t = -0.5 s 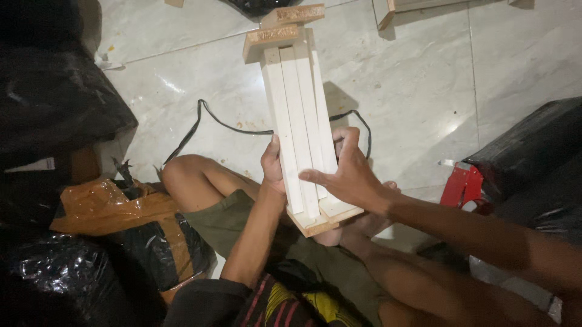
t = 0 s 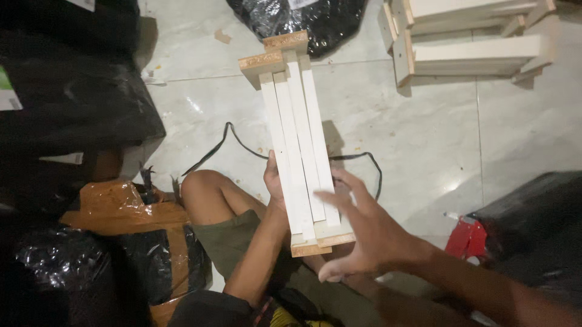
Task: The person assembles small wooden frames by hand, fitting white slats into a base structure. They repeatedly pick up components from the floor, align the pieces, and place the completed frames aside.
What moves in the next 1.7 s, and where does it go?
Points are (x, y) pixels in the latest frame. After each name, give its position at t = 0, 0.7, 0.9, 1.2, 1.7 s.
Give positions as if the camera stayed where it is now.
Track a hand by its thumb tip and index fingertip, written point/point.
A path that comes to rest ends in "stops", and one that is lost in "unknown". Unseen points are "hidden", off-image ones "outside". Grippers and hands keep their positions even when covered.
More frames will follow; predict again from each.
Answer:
left hand: (289, 154)/(318, 152) (273, 143)/(320, 135) (269, 139)/(321, 135) (270, 140)/(307, 139) (276, 149)/(292, 146)
right hand: (323, 274)/(319, 190) (321, 242)/(318, 216) (318, 241)/(318, 217) (319, 245)/(313, 211) (328, 255)/(323, 193)

